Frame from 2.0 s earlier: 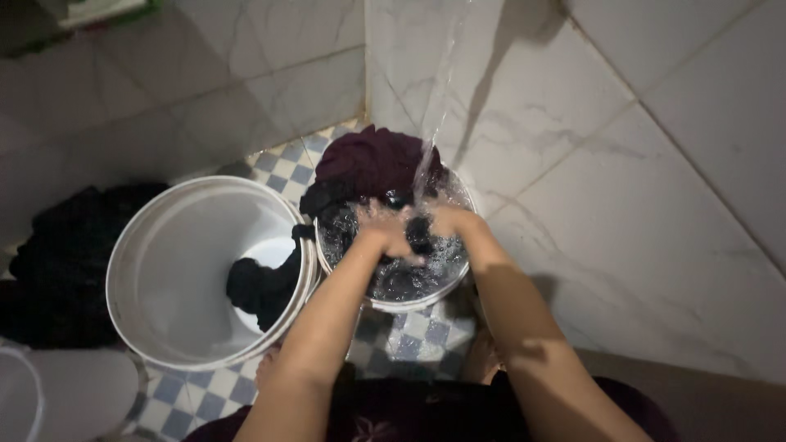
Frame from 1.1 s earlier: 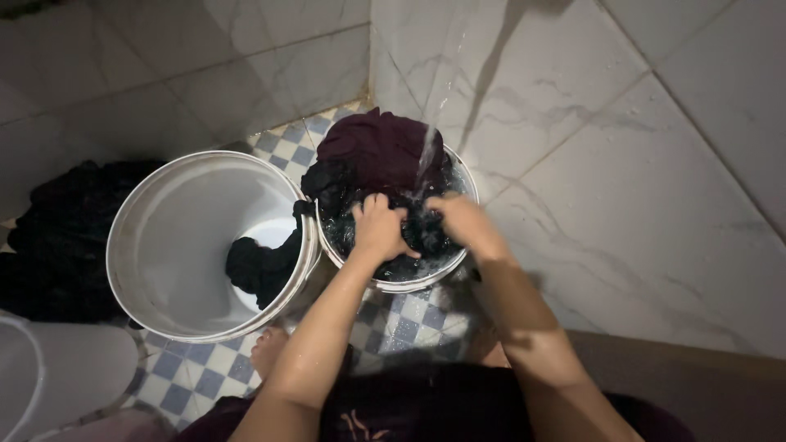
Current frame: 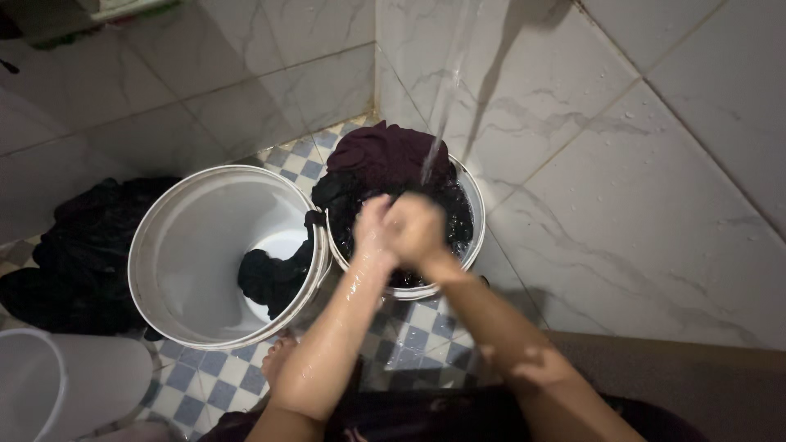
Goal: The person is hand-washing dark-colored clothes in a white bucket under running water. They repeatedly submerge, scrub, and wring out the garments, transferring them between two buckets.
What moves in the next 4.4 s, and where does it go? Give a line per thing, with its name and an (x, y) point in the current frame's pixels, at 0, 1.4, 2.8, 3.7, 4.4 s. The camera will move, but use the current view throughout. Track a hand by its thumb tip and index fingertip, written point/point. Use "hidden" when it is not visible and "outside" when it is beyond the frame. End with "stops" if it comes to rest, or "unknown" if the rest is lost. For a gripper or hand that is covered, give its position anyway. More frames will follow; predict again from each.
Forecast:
dark green-black garment: (418, 233) (416, 246) (409, 251) (412, 242) (416, 216)
left hand: (391, 196)/(404, 190) (420, 278)/(420, 208) (396, 291)/(403, 213) (406, 264)/(398, 213) (396, 227)/(397, 210)
right hand: (378, 219)/(387, 224) (439, 241)/(433, 218) (429, 276)/(415, 219) (427, 228)/(417, 207) (440, 222)/(432, 210)

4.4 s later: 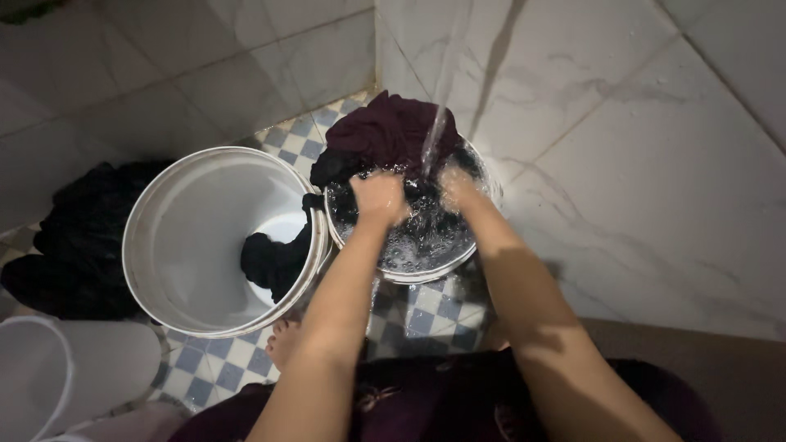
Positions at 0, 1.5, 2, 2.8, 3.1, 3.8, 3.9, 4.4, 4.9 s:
dark green-black garment: (418, 199) (414, 237) (415, 232) (455, 148) (365, 158) (474, 158) (475, 158) (411, 192) (420, 209)
left hand: (396, 211)/(397, 193) (406, 246)/(400, 214) (399, 245)/(396, 213) (392, 170)/(371, 149) (342, 128)/(332, 119) (399, 187)/(414, 184) (381, 185)/(411, 173) (352, 175)/(370, 164) (403, 214)/(397, 188)
right hand: (442, 204)/(434, 192) (427, 231)/(409, 211) (432, 220)/(417, 204) (576, 100)/(566, 92) (431, 222)/(447, 142) (544, 138)/(515, 116) (528, 134)/(505, 128) (435, 179)/(419, 169) (449, 166)/(430, 165)

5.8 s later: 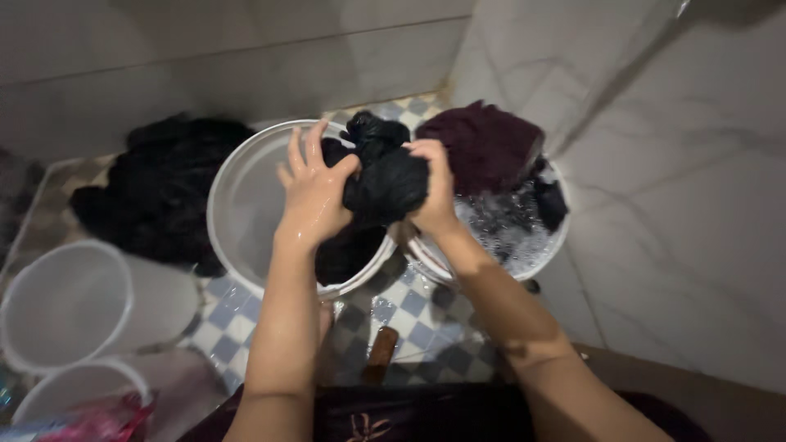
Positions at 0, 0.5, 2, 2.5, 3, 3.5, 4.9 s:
dark green-black garment: (383, 178) (351, 222) stops
black garment: (422, 164) (422, 167) (545, 213) (507, 224) (488, 223) (484, 220) (450, 168)
maroon garment: (483, 145) (483, 145) (483, 145) (483, 145) (483, 145) (483, 145) (485, 172)
left hand: (351, 211)/(356, 174) (390, 204)/(384, 177) (489, 212)/(502, 182) (461, 235)/(473, 207) (443, 257)/(461, 232) (495, 247)/(494, 229) (466, 245)/(457, 231)
right hand: (390, 181)/(406, 150) (433, 188)/(431, 150) (557, 205)/(610, 212) (518, 231)/(531, 213) (497, 238)/(492, 232) (485, 220)/(488, 215) (480, 245)/(494, 214)

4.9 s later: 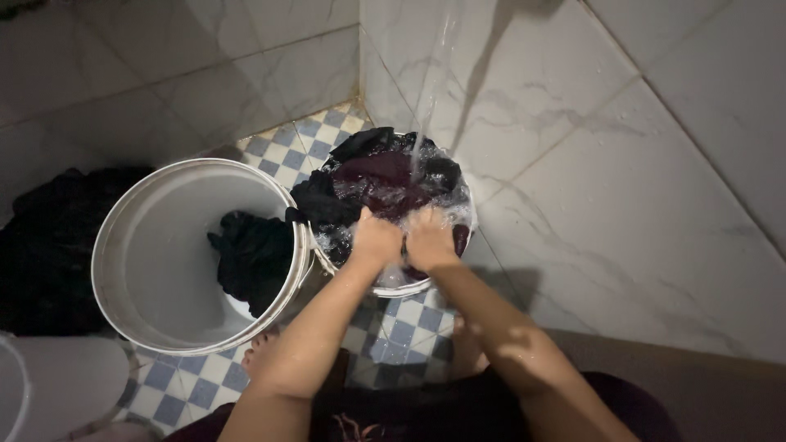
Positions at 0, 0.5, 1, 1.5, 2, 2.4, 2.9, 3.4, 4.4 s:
maroon garment: (387, 190) (385, 173) (406, 222) (379, 198) (412, 212) (394, 214) (394, 221) (389, 223) (421, 217)
left hand: (397, 257)/(387, 245) (394, 221)/(392, 218) (387, 197)/(386, 212) (346, 162)/(356, 142) (361, 191)/(336, 164) (360, 157)/(373, 164) (362, 167)/(378, 161) (348, 188)/(355, 181) (397, 242)/(383, 213)
right hand: (411, 255)/(418, 222) (408, 214)/(402, 195) (442, 215)/(455, 197) (382, 213)/(385, 172) (481, 142)/(486, 135) (402, 196)/(395, 179) (420, 224)/(412, 198) (431, 236)/(405, 197) (436, 196)/(426, 186)

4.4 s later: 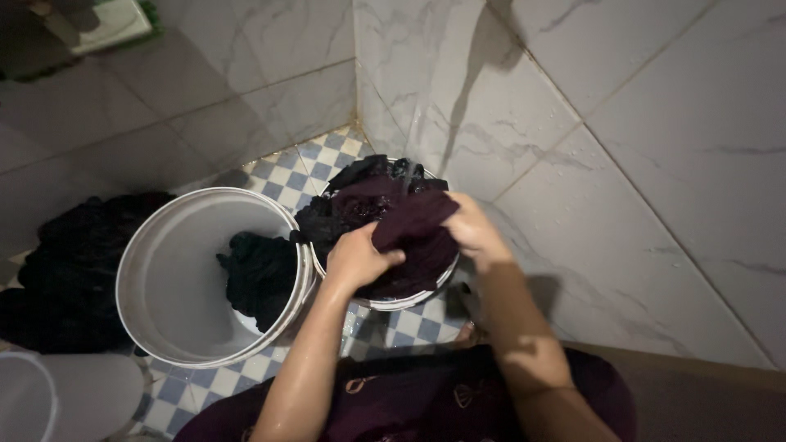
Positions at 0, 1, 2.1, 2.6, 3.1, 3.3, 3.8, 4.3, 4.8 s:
maroon garment: (410, 236) (393, 244) (408, 241) (397, 241) (403, 219) (403, 224) (416, 219) (417, 227) (423, 225)
left hand: (392, 258)/(379, 231) (375, 240)/(382, 219) (387, 235)/(403, 213) (354, 200)/(377, 197) (386, 243)/(372, 238) (384, 232)/(385, 213) (403, 217)/(400, 215) (400, 243)/(399, 231) (401, 246)/(397, 223)
right hand: (427, 216)/(419, 207) (413, 222)/(407, 221) (435, 233)/(425, 204) (430, 212)/(420, 209) (407, 259)/(418, 233) (410, 245)/(420, 225) (422, 244)/(438, 205) (451, 219)/(445, 193) (453, 233)/(444, 206)

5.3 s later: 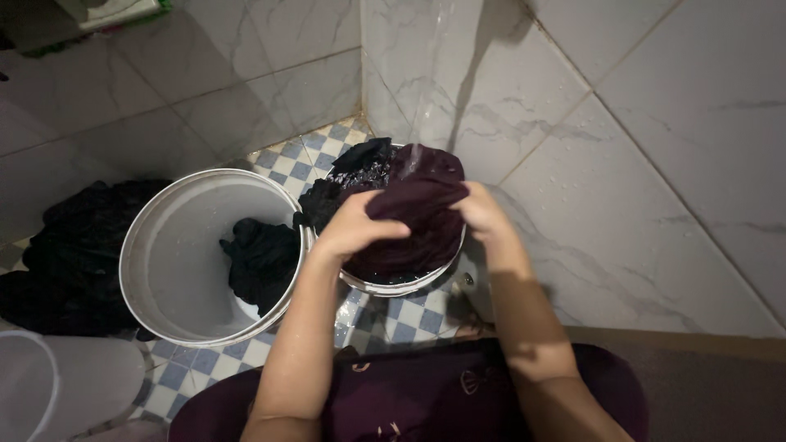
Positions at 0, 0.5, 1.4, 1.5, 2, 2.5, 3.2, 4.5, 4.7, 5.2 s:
maroon garment: (414, 214) (399, 213) (418, 213) (420, 215) (402, 220) (409, 218) (402, 213) (410, 205) (387, 221) (443, 206)
left hand: (405, 228)/(408, 207) (377, 207)/(383, 191) (400, 240)/(400, 224) (395, 232)/(387, 213) (392, 214)/(396, 199) (396, 181)/(402, 174) (381, 187)/(386, 178) (356, 199)/(351, 183) (371, 186)/(374, 177) (420, 227)/(422, 208)
right hand: (435, 199)/(427, 192) (411, 214)/(402, 193) (441, 196)/(433, 185) (455, 185)/(444, 175) (422, 211)/(415, 189) (436, 239)/(426, 200) (425, 234)/(413, 200) (439, 194)/(439, 179) (397, 227)/(393, 190) (472, 182)/(478, 172)

